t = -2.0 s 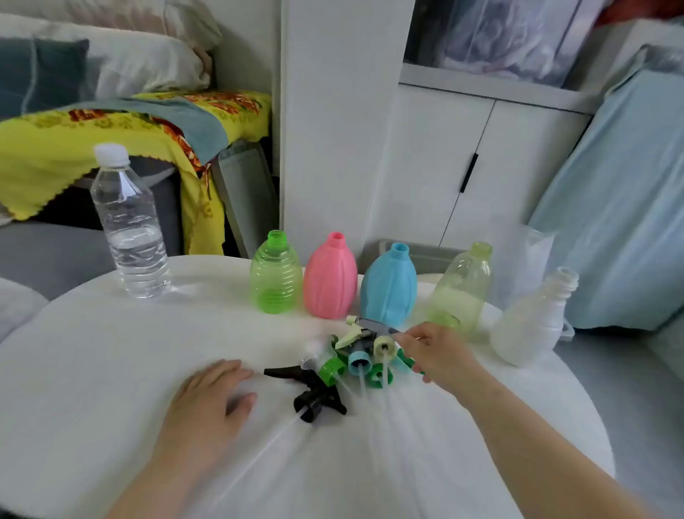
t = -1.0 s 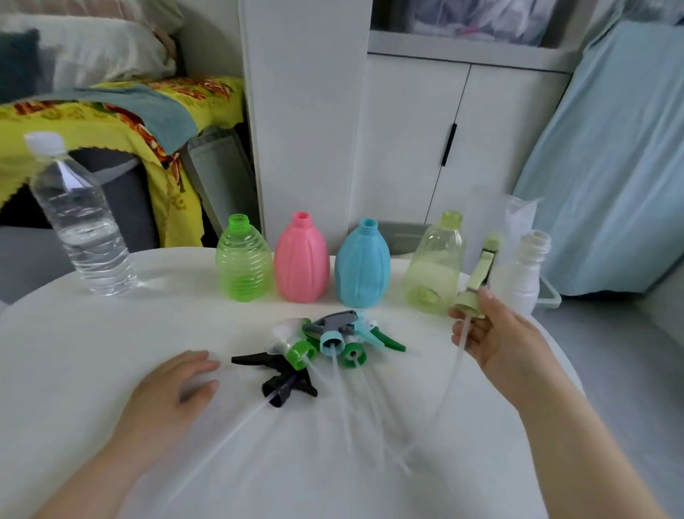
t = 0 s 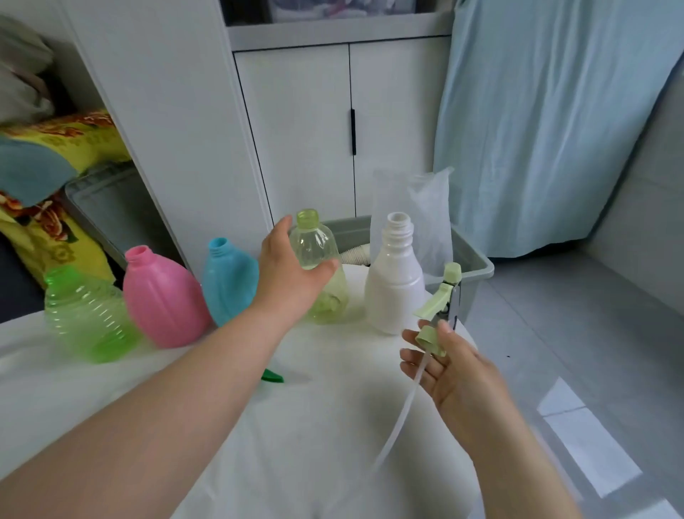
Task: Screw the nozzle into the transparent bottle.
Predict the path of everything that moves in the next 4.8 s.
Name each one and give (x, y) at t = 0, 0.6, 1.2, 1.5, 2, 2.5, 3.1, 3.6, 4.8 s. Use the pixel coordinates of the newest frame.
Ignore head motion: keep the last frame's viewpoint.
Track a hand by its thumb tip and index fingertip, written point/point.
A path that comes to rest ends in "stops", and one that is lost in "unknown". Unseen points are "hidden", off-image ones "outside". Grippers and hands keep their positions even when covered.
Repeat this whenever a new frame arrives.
gray and pale green spray nozzle: (446, 302) (435, 301) (477, 302) (556, 177) (583, 60) (306, 229) (271, 243) (272, 252) (263, 267)
transparent yellow-green bottle: (318, 265) (317, 267) (269, 337) (261, 395) (295, 404) (310, 390) (317, 376) stops
left hand: (333, 254)/(289, 210) (341, 264)/(290, 227) (282, 356)/(247, 285) (279, 430)/(242, 343) (299, 449)/(272, 341) (322, 420)/(280, 336) (320, 410)/(281, 349) (317, 410)/(277, 355) (323, 401)/(280, 341)
right hand: (430, 322)/(410, 326) (425, 319)/(404, 324) (466, 314)/(443, 323) (540, 196)/(518, 212) (536, 96)/(516, 115) (292, 283)/(292, 270) (278, 305)/(264, 279) (274, 324)/(268, 284) (262, 332)/(262, 303)

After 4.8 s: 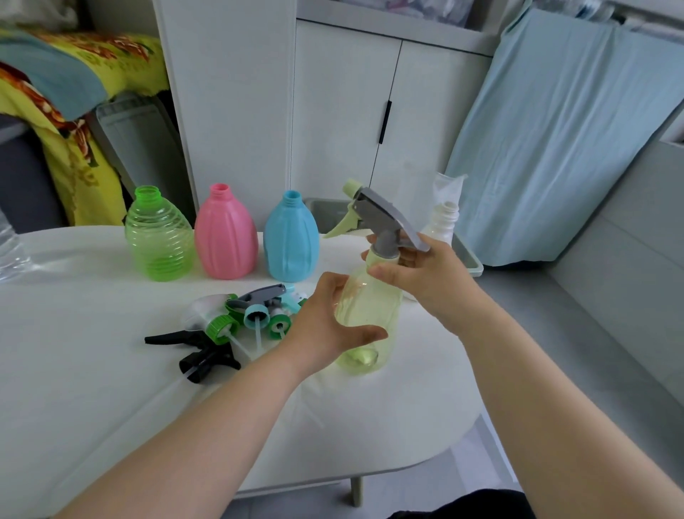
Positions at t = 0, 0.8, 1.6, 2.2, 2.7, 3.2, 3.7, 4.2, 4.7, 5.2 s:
gray and pale green spray nozzle: (378, 218) (397, 222) (396, 223) (398, 223) (397, 224) (396, 233) (397, 231) (412, 208) (391, 159) (376, 162)
transparent yellow-green bottle: (369, 316) (367, 317) (365, 317) (368, 317) (367, 318) (370, 326) (368, 327) (380, 307) (363, 240) (360, 242)
left hand: (388, 329)/(355, 282) (387, 331)/(355, 284) (388, 331)/(354, 284) (386, 333)/(356, 285) (389, 332)/(354, 285) (386, 362)/(370, 293) (388, 350)/(364, 299) (380, 343)/(352, 279) (170, 321)/(183, 302) (145, 334)/(144, 309)
right hand: (362, 268)/(366, 246) (371, 258)/(385, 242) (364, 257)/(397, 246) (374, 264)/(379, 242) (364, 255)/(380, 247) (356, 286)/(345, 272) (360, 253)/(373, 268) (383, 240)/(397, 233) (369, 182)/(376, 178) (357, 192)/(373, 182)

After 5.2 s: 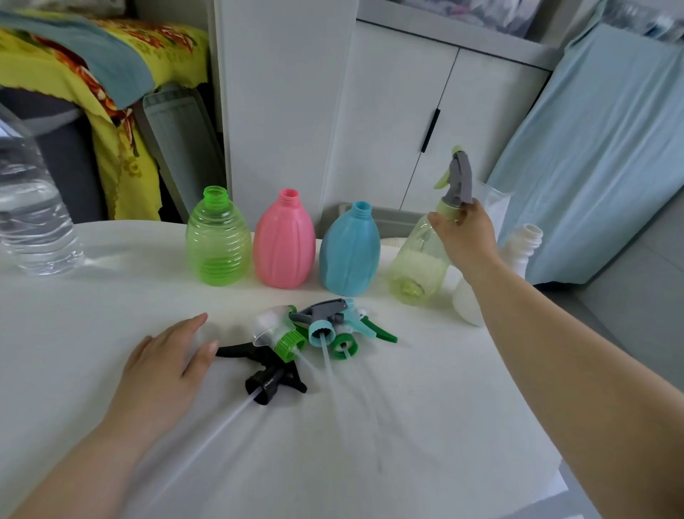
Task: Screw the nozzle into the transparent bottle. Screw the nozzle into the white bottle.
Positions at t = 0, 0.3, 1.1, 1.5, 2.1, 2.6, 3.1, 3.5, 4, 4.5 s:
clear and green spray nozzle: (278, 332) (278, 332) (274, 330) (273, 320) (508, 254) (609, 316) (676, 342) outside outside outside
white bottle: (486, 284) (486, 284) (486, 284) (486, 284) (486, 284) (486, 284) (502, 282) (510, 299) (500, 359) (499, 369)
left hand: (207, 346)/(205, 317) (198, 342)/(206, 319) (192, 346)/(197, 320) (192, 346)/(196, 322) (210, 325)/(223, 311) (462, 294)/(461, 267) (536, 284)/(498, 242) (536, 307)/(513, 263) (530, 372)/(503, 326) (532, 379)/(499, 326)
right hand: (433, 208)/(447, 198) (440, 210)/(459, 200) (268, 344)/(291, 312) (278, 327)/(280, 317) (497, 257)/(488, 254) (599, 325)/(583, 315) (646, 350)/(638, 342) (672, 348)/(669, 340) outside outside

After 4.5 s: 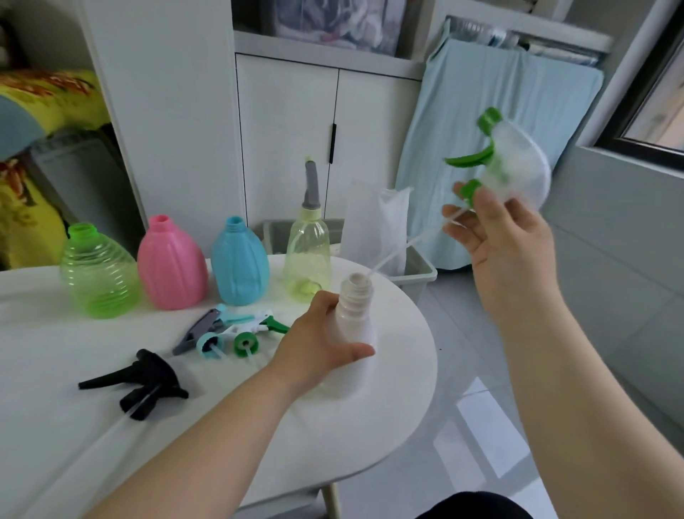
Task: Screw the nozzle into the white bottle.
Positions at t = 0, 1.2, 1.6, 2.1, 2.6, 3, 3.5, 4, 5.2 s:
clear and green spray nozzle: (508, 163) (361, 249) (362, 250) (360, 252) (365, 251) (366, 252) (367, 253) (364, 249) (370, 249)
left hand: (373, 343)/(344, 304) (360, 361)/(345, 302) (360, 361)/(343, 301) (359, 361)/(345, 301) (360, 362)/(343, 305) (361, 364)/(344, 309) (361, 363)/(342, 305) (360, 363)/(343, 305) (371, 366)/(343, 311)
right hand: (471, 188)/(471, 185) (353, 288)/(350, 253) (328, 285)/(350, 260) (337, 285)/(360, 252) (344, 281)/(359, 263) (343, 283)/(371, 270) (344, 286)/(365, 271) (342, 283)/(344, 279) (330, 278)/(337, 280)

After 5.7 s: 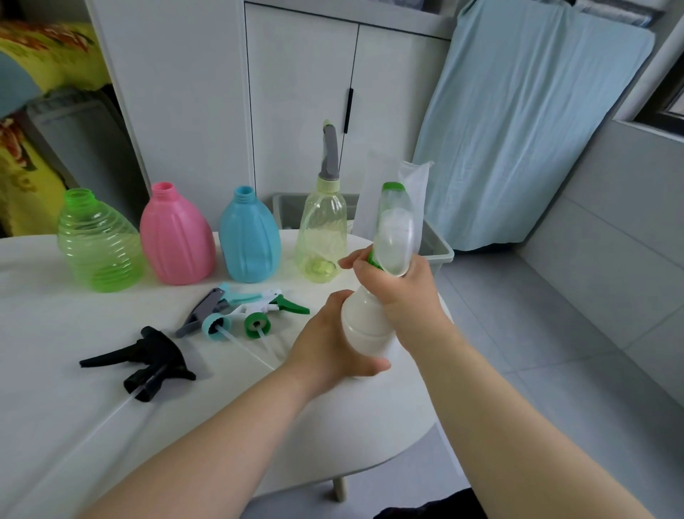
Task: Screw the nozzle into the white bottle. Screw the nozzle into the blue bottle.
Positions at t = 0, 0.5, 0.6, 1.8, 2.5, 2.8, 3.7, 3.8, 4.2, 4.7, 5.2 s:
clear and green spray nozzle: (393, 232) (410, 228) (421, 212) (400, 163) stops
white bottle: (369, 322) (373, 329) (381, 313) (381, 237) stops
gray and blue spray nozzle: (207, 308) (207, 308) (207, 308) (207, 308) (205, 307) (208, 309) (343, 269) (348, 270) (385, 271) (391, 267) (409, 264)
blue bottle: (249, 238) (249, 238) (249, 238) (249, 238) (249, 238) (249, 238) (249, 238) (249, 238) (261, 233) (257, 237) (269, 259)
left hand: (388, 357)/(360, 295) (379, 341)/(345, 273) (346, 316)/(328, 274) (113, 328)/(133, 317) (89, 366)/(96, 334) (85, 361)/(96, 331) (230, 230)/(219, 192) (257, 215)/(228, 174) (293, 223)/(232, 181) (281, 234)/(236, 202) (296, 267)/(252, 213)
right hand: (358, 268)/(351, 271) (358, 276)/(383, 259) (373, 257)/(396, 240) (385, 207)/(416, 193) (191, 316)/(214, 296) (203, 321)/(215, 298) (350, 276)/(338, 270) (356, 278)/(344, 271) (389, 286)/(375, 274) (396, 286)/(380, 275) (410, 283)/(402, 277)

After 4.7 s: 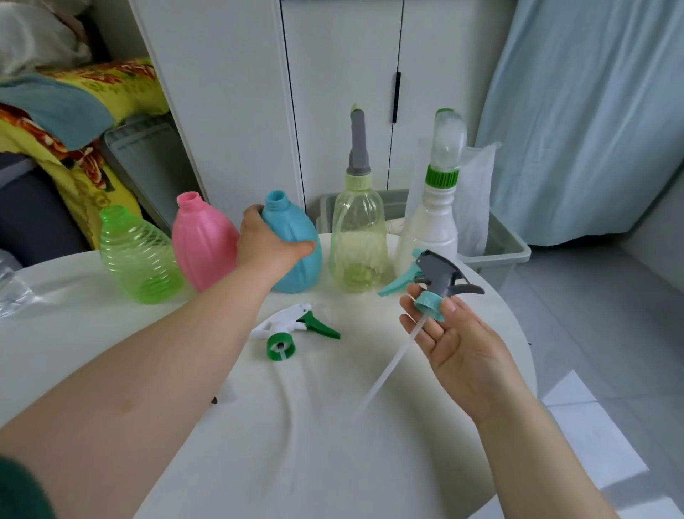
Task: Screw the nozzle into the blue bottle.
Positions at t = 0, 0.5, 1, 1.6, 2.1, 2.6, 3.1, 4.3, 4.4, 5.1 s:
gray and blue spray nozzle: (437, 276) (461, 276) (601, 182) (334, 230) (313, 276) (310, 280) (342, 283) (303, 273) (311, 270) (338, 273)
blue bottle: (289, 243) (292, 269) (348, 370) (353, 366) (354, 367) (349, 369) (348, 366) (351, 363) stops
left hand: (311, 239)/(264, 207) (315, 280)/(266, 220) (370, 402)/(334, 318) (371, 405)/(341, 312) (366, 408)/(336, 312) (358, 413)/(329, 318) (358, 416)/(340, 313) (359, 405)/(336, 320) (360, 402)/(335, 317) (363, 403)/(334, 306)
right hand: (442, 302)/(423, 287) (461, 298)/(451, 289) (564, 210)/(562, 196) (338, 285)/(338, 241) (320, 321)/(316, 285) (325, 321)/(307, 297) (322, 318)/(325, 300) (326, 313)/(328, 289) (324, 311)/(339, 296) (323, 317)/(324, 288)

